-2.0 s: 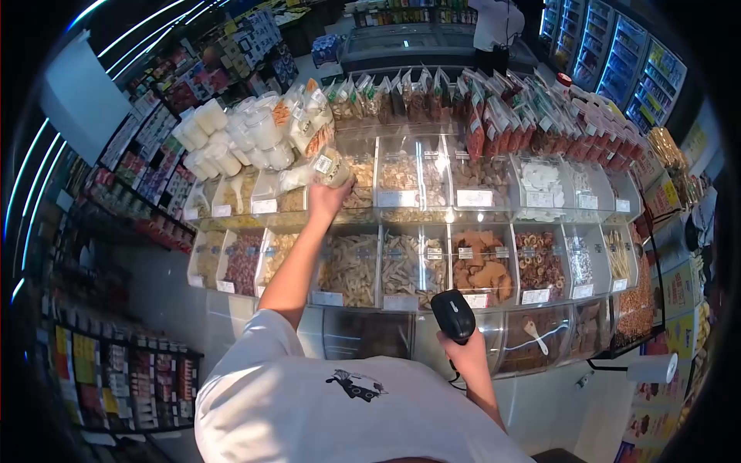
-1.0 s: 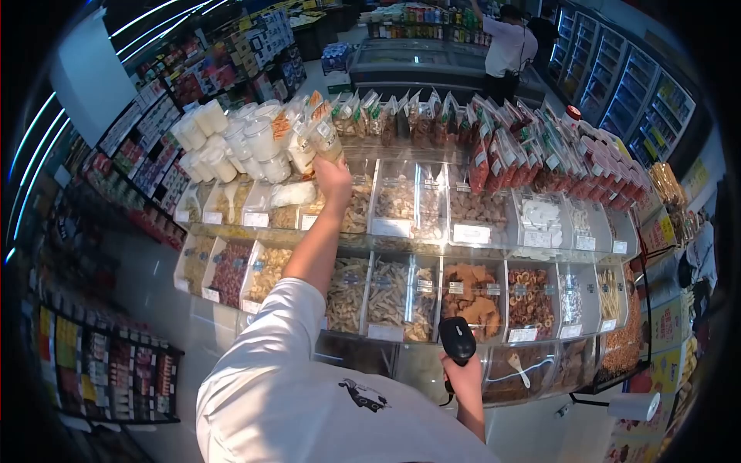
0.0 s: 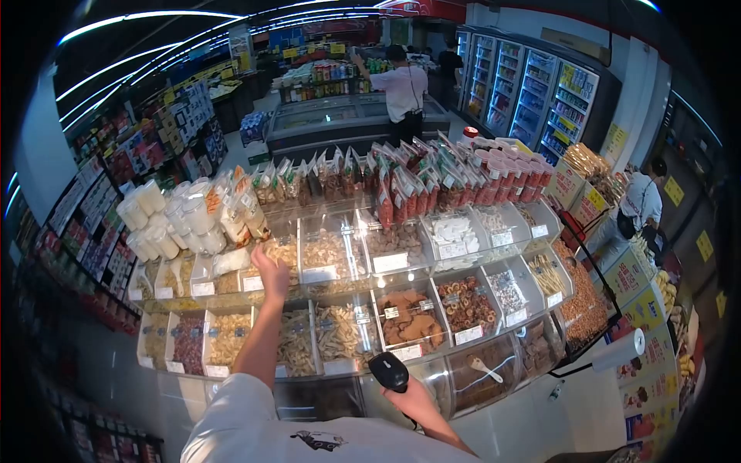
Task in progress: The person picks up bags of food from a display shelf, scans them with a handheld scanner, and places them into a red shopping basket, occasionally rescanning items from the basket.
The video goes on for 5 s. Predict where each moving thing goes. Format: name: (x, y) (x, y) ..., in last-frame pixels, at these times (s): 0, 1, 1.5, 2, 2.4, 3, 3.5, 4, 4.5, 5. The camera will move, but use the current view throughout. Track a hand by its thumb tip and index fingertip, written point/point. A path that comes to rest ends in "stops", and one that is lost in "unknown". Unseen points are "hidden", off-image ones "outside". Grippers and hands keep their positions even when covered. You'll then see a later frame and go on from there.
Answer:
black handheld barcode scanner: (389, 373) outside outside outside outside outside outside outside outside outside
left hand: (275, 259)/(260, 244) outside outside outside outside (241, 458)/(239, 454) outside outside outside outside
right hand: (381, 389)/(389, 385) outside outside outside outside outside outside outside outside outside

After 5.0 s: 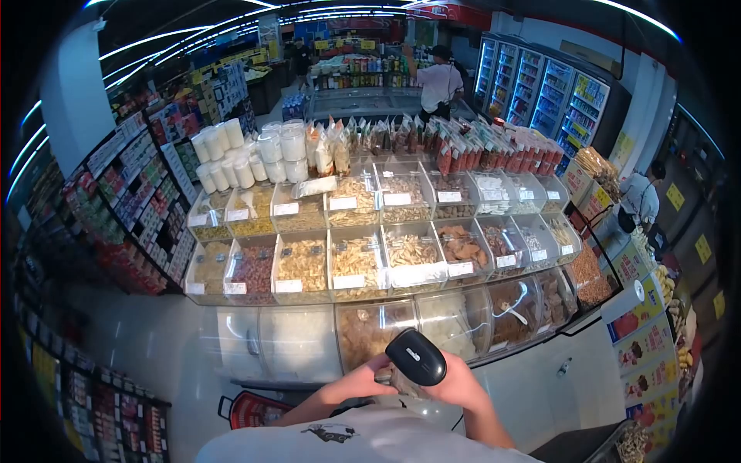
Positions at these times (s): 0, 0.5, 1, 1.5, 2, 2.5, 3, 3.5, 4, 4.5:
black handheld barcode scanner: (416, 358) (461, 256) (414, 251) (437, 236) (448, 238) (453, 241) (474, 237) (483, 243) (457, 249) (416, 297)
clear bag of pale dried food: (402, 383) (392, 296) (377, 254) (379, 237) (381, 250) (384, 217) (351, 144) (346, 149) (340, 149) (340, 149)
left hand: (397, 387)/(394, 350) (387, 301)/(390, 287) (384, 259)/(378, 245) (382, 222)/(394, 227) (390, 223)/(413, 232) (392, 194)/(389, 192) (371, 124)/(364, 123) (356, 128)/(357, 126) (387, 217)/(387, 208) (332, 249)/(336, 246)
right hand: (414, 384)/(417, 359) (437, 274)/(443, 271) (406, 269)/(408, 256) (433, 252)/(432, 239) (444, 257)/(437, 235) (449, 258)/(446, 244) (469, 251)/(467, 240) (476, 255)/(476, 249) (451, 263)/(452, 263) (407, 314)/(411, 307)

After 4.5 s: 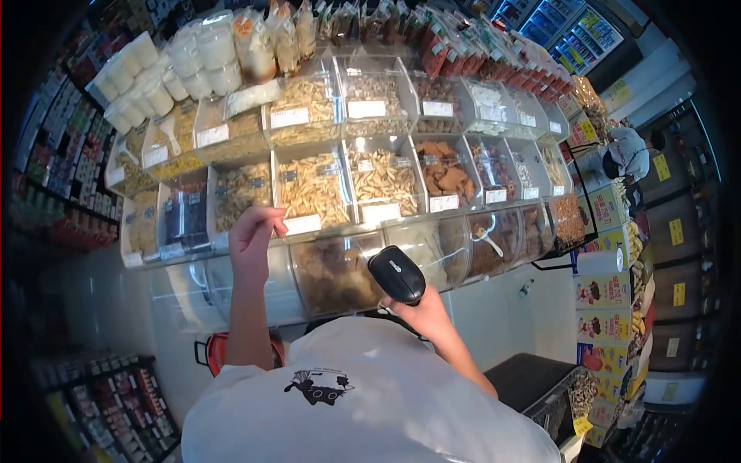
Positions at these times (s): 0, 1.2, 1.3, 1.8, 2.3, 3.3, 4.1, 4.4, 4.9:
black handheld barcode scanner: (397, 275) (348, 424) (326, 430) (253, 433) (264, 385) (280, 372) (277, 376) (251, 383) (254, 405)
clear bag of pale dried food: hidden hidden hidden hidden hidden (259, 360) (256, 364) (222, 382) (184, 401)
left hand: (273, 220)/(279, 216) outside outside (191, 446)/(174, 432) (237, 429)/(236, 423) (258, 365)/(254, 362) (259, 374)/(262, 370) (222, 389)/(223, 389) (178, 401)/(177, 401)
right hand: (386, 301)/(390, 288) (352, 438)/(354, 429) (333, 444)/(335, 436) (261, 444)/(259, 433) (269, 394)/(271, 386) (281, 377)/(279, 368) (279, 384)/(279, 378) (255, 392)/(257, 385) (259, 417)/(263, 410)

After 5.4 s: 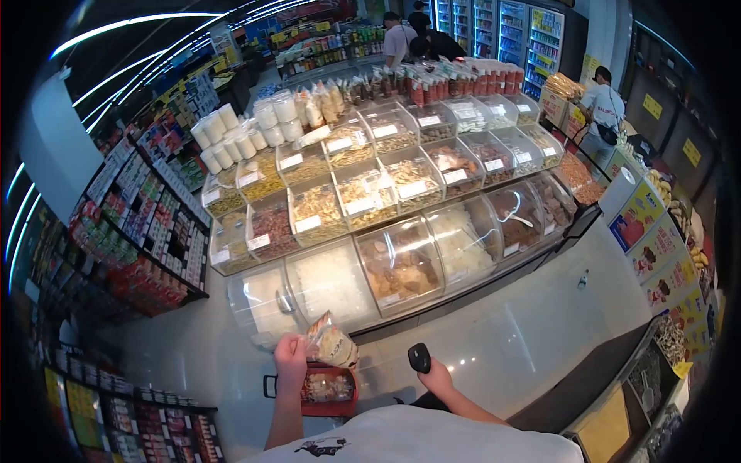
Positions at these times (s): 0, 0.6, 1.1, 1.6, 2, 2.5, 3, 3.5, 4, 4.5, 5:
black handheld barcode scanner: (419, 359) (520, 308) (495, 230) (426, 203) (406, 194) (433, 159) (481, 151) (487, 146) (488, 150) (475, 158) (443, 182)
clear bag of pale dried food: (331, 344) (432, 264) (398, 221) (341, 217) (350, 217) (394, 181) (374, 109) (331, 96) (326, 106) stops
left hand: (301, 340)/(302, 339) (404, 246)/(407, 246) (371, 182)/(371, 184) (327, 164)/(328, 164) (345, 160)/(344, 164) (392, 131)/(392, 131) (367, 77)/(367, 78) (346, 87)/(339, 86) (328, 121)/(319, 118) (329, 163)/(315, 156) (346, 300)/(336, 295)
right hand: (420, 372)/(423, 364) (512, 328)/(516, 319) (486, 250)/(488, 237) (424, 225)/(420, 210) (410, 212)/(399, 197) (441, 173)/(428, 161) (480, 161)/(481, 160) (485, 156)/(484, 153) (486, 158)/(487, 158) (476, 167)/(478, 168) (450, 192)/(450, 191)

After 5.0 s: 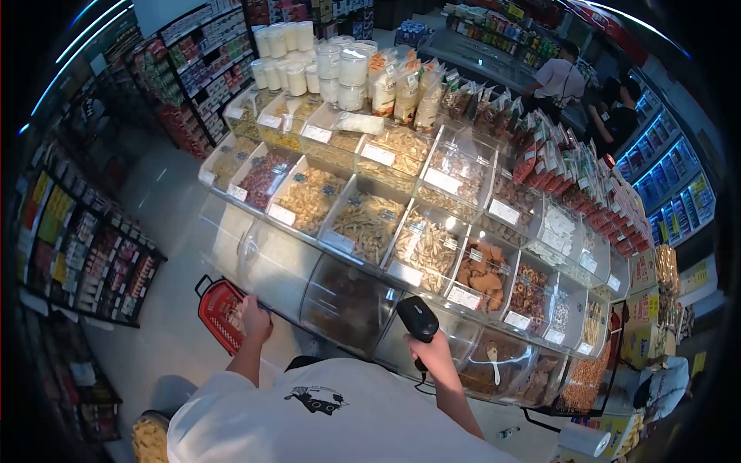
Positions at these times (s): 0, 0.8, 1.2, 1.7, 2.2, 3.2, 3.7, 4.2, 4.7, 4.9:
black handheld barcode scanner: (417, 319) (190, 322) (189, 295) (213, 302) (250, 328) (257, 324) (256, 321) (243, 325) (212, 328) (190, 330)
pair of clear dried food bags: hidden hidden hidden hidden hidden (250, 326) (244, 322) (232, 317) (172, 298) (150, 289)
left hand: (260, 309)/(258, 296) (196, 364)/(198, 363) (214, 380)/(216, 378) (199, 363)/(203, 362) (226, 323)/(229, 325) (246, 327)/(252, 329) (242, 320)/(242, 322) (233, 320)/(232, 320) (171, 305)/(171, 304) (146, 293)/(146, 292)
right hand: (406, 339)/(411, 336) (187, 339)/(194, 328) (186, 306)/(195, 295) (212, 308)/(219, 303) (248, 332)/(251, 325) (252, 330)/(259, 323) (251, 326)/(258, 321) (240, 327)/(244, 324) (211, 339)/(217, 332) (188, 340)/(194, 333)

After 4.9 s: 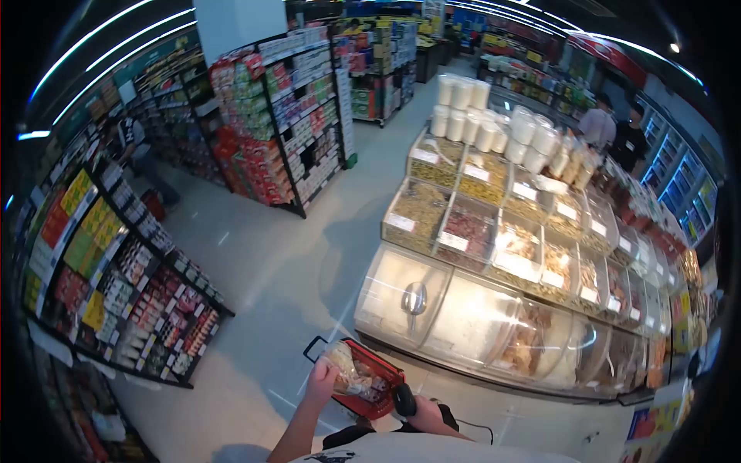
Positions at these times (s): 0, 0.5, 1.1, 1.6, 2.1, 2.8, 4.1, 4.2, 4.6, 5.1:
black handheld barcode scanner: (404, 400) (538, 408) (623, 408) (665, 363) (667, 334) (666, 312) (650, 295) (646, 299) (649, 305) (656, 300)
pair of clear dried food bags: (340, 363) (521, 403) (646, 375) (653, 326) (655, 315) (663, 301) (629, 282) (625, 279) (629, 228) (591, 182)
left hand: (335, 370)/(333, 368) (519, 385)/(520, 386) (659, 345)/(657, 348) (661, 302)/(658, 306) (661, 281)/(657, 287) (668, 290)/(668, 295) (632, 267)/(628, 274) (629, 262)/(626, 267) (635, 210)/(632, 215) (602, 155)/(600, 161)
right hand: (406, 413)/(410, 403) (533, 421)/(537, 412) (613, 417)/(615, 412) (656, 368)/(660, 360) (659, 339)/(661, 320) (669, 317)/(655, 313) (645, 304)/(645, 304) (642, 309)/(641, 308) (645, 311)/(644, 312) (652, 304)/(652, 305)

